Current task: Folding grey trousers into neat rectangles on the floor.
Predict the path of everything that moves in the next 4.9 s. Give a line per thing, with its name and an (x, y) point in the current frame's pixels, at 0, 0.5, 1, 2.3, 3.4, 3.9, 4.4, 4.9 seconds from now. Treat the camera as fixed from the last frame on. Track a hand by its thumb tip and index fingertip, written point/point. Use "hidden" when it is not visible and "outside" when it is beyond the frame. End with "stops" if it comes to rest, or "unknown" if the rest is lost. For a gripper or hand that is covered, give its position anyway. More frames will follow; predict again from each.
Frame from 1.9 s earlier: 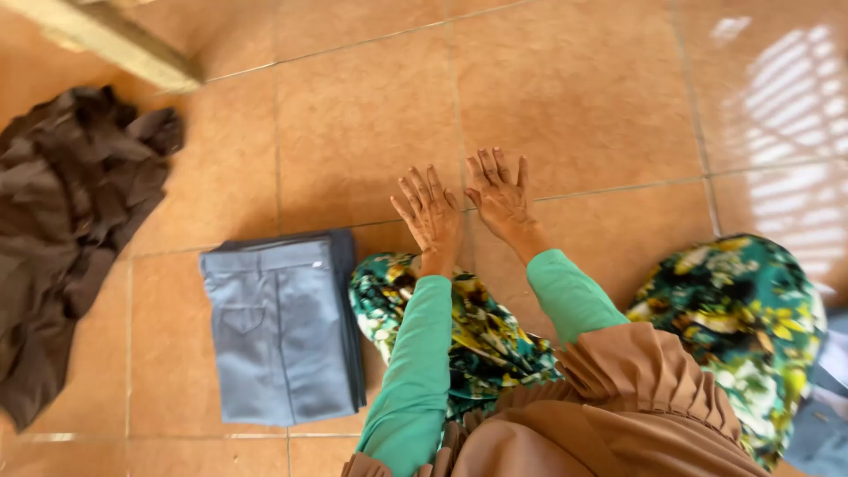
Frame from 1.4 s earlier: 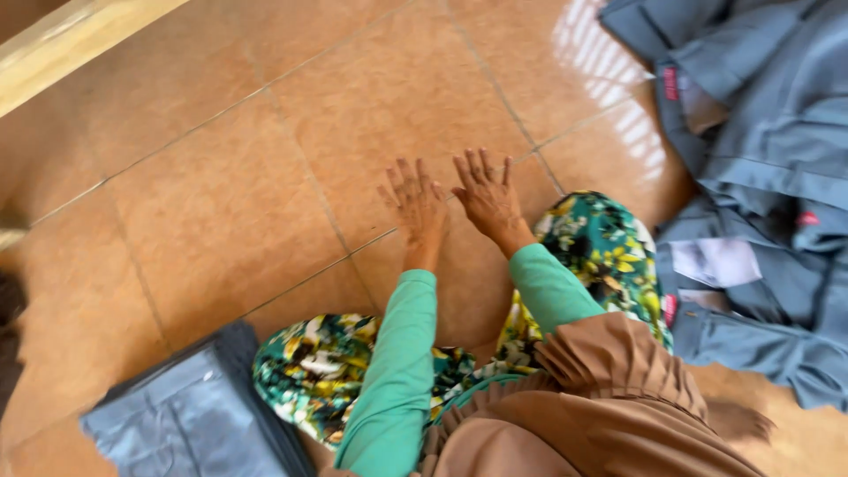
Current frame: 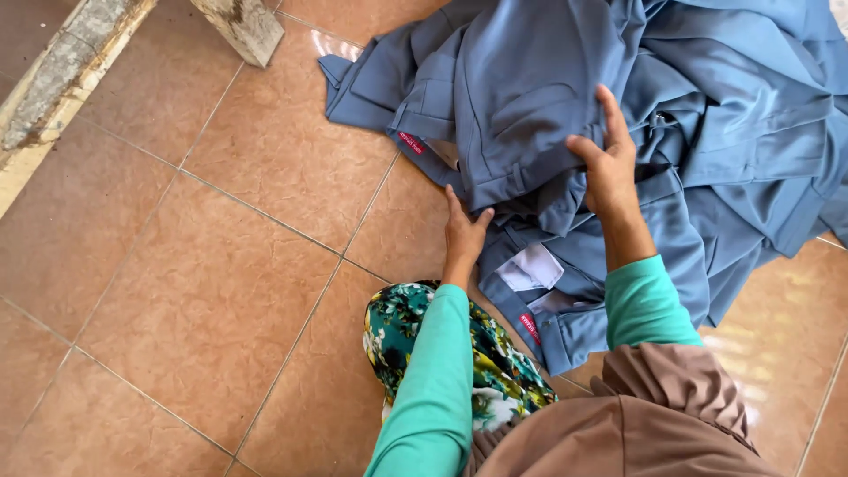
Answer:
grey trousers: (537, 93) (513, 109) (499, 127) (465, 170) (452, 194) (351, 268) (325, 284) (312, 277)
left hand: (489, 212)/(445, 186) (362, 237)/(367, 235) (385, 258)/(374, 257) (278, 307)/(287, 315) (259, 344)/(266, 351) outside (206, 459)/(251, 455) (214, 447)/(229, 438)
right hand: (573, 137)/(607, 87) (354, 168)/(331, 131) (433, 271)/(403, 247) (343, 297)/(322, 286) (339, 320)/(302, 317) (260, 421)/(237, 422) (273, 416)/(253, 420) (222, 386)/(206, 391)

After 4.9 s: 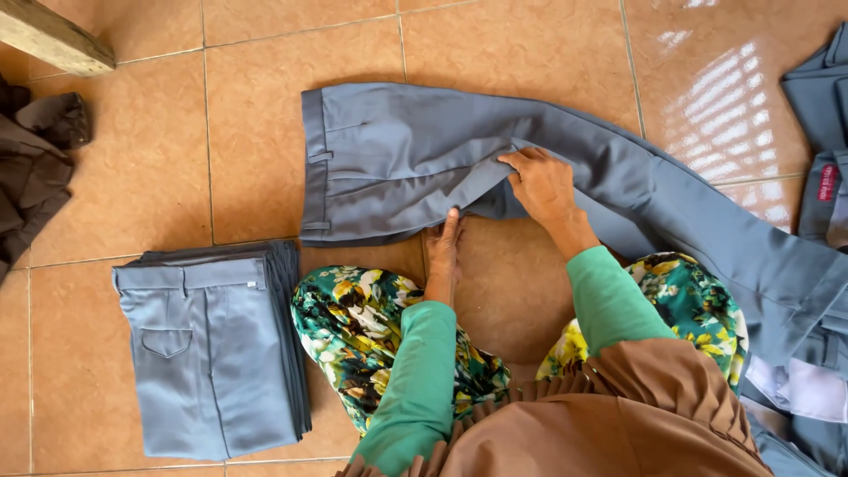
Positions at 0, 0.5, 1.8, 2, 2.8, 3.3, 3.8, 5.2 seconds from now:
grey trousers: (576, 166) (564, 175) (475, 184) (477, 185) (500, 177) (461, 182) (473, 172) (475, 175)
left hand: (457, 201)/(442, 203) (453, 227)/(447, 232) (336, 202)/(321, 216) (397, 217)/(368, 237) (371, 189)/(374, 194) (397, 192)/(382, 213) (346, 191)/(332, 192) (448, 123)/(445, 119)
right hand: (517, 171)/(503, 161) (505, 196)/(498, 185) (562, 219)/(557, 196) (659, 217)/(701, 195) (693, 126)/(705, 125) (630, 218)/(655, 215) (661, 172)/(685, 158) (655, 143)/(659, 115)

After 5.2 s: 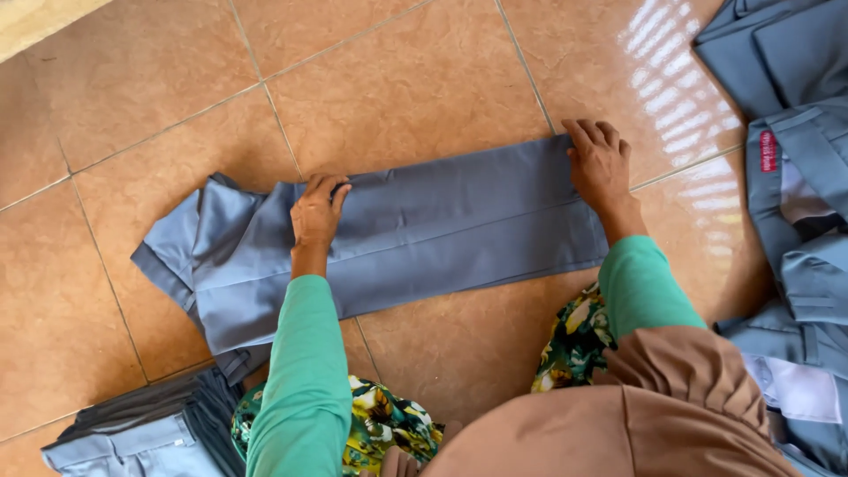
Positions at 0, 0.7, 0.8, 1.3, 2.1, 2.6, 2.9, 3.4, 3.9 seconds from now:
grey trousers: (391, 236) (395, 238) (396, 240) (397, 239) (494, 215) (440, 238) (418, 237) (422, 220) (410, 235)
left hand: (349, 187)/(345, 182) (357, 173)/(345, 186) (361, 171)/(346, 184) (381, 195)/(378, 179) (566, 254)/(558, 216) (530, 213)/(536, 198) (414, 234)/(423, 233) (438, 209)/(411, 186) (434, 244)/(408, 227)
right hand: (571, 152)/(567, 122) (591, 197)/(590, 159) (598, 203)/(601, 170) (580, 214)/(617, 193) (846, 157)/(809, 109) (595, 155)/(611, 124) (466, 253)/(452, 235) (503, 264)/(515, 260) (634, 261)/(625, 247)

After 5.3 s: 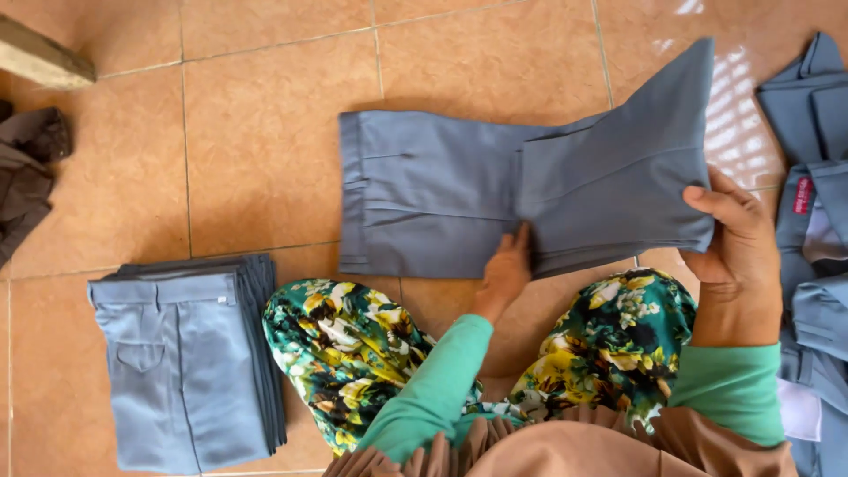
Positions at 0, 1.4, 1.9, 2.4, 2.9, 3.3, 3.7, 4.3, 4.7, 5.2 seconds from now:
grey trousers: (523, 192) (463, 209) (465, 211) (467, 211) (462, 211) (462, 211) (465, 218) (459, 203) (459, 203) (467, 206)
left hand: (522, 254)/(525, 223) (390, 278)/(388, 270) (402, 280)/(398, 286) (426, 244)/(425, 238) (433, 226)/(409, 202) (431, 224)/(408, 199) (431, 223)/(407, 199) (429, 224)/(404, 201) (427, 225)/(404, 203) (423, 248)/(381, 236)
right hand: (685, 193)/(677, 159) (541, 290)/(538, 273) (552, 288)/(548, 287) (516, 244)/(519, 230) (542, 194)/(563, 172) (500, 171)/(510, 143) (539, 157)/(545, 140) (446, 235)/(452, 206) (507, 220)/(522, 192) (505, 235)/(527, 192)

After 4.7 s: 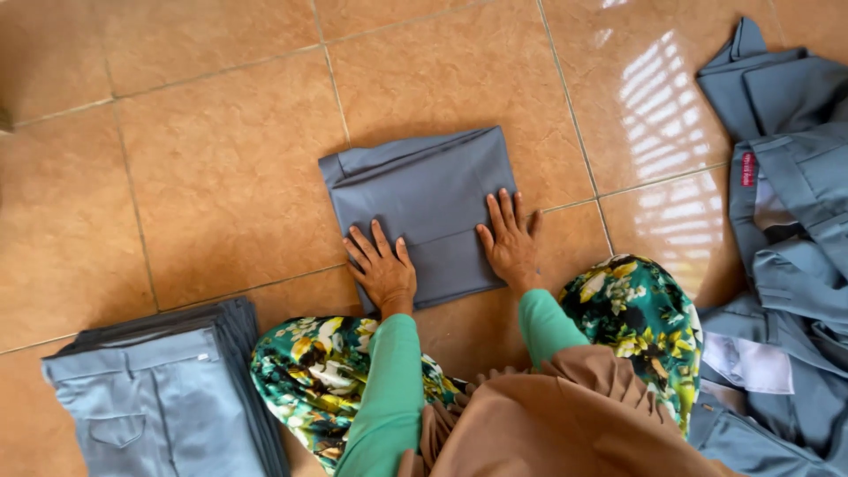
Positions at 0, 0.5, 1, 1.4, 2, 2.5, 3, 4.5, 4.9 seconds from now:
grey trousers: (427, 216) (436, 216) (424, 256) (417, 224) (452, 191) (452, 216) (456, 209) (467, 198) (463, 198)
left hand: (399, 241)/(373, 222) (398, 263)/(353, 257) (386, 304)/(380, 291) (425, 226)/(398, 192) (397, 243)/(416, 258) (391, 286)/(351, 280) (478, 247)/(459, 214) (393, 272)/(380, 269) (394, 279)/(381, 284)
right hand: (478, 226)/(489, 195) (478, 241)/(494, 195) (481, 296)/(469, 251) (482, 271)/(479, 257) (496, 257)/(503, 226) (527, 247)/(541, 223) (533, 165)/(533, 167) (499, 186)/(519, 158) (495, 230)/(509, 201)

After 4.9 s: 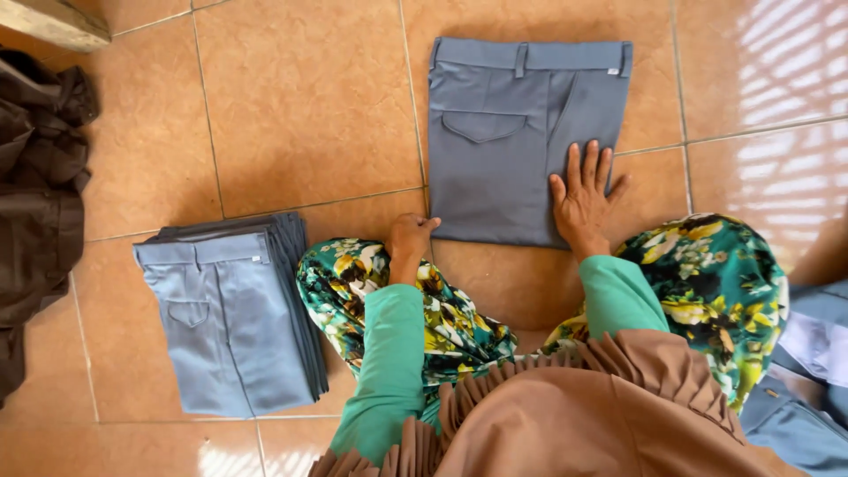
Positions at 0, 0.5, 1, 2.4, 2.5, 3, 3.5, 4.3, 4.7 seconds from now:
grey trousers: (522, 140) (514, 154) (489, 193) (214, 324) (214, 324) (214, 324) (214, 324) (214, 324) hidden
left hand: (440, 221)/(426, 225) (528, 240)/(510, 252) (477, 255)/(461, 241) (208, 410)/(166, 420) (201, 369)/(161, 368) (241, 304)/(212, 292) (363, 204)/(343, 181) (585, 177)/(566, 146) (843, 320)/outside
right hand: (553, 177)/(574, 147) (560, 232)/(606, 200) (578, 199)/(594, 172) (238, 260)/(209, 227) (211, 276)/(176, 254) (244, 298)/(213, 277) (371, 200)/(357, 171) (602, 176)/(632, 141) outside

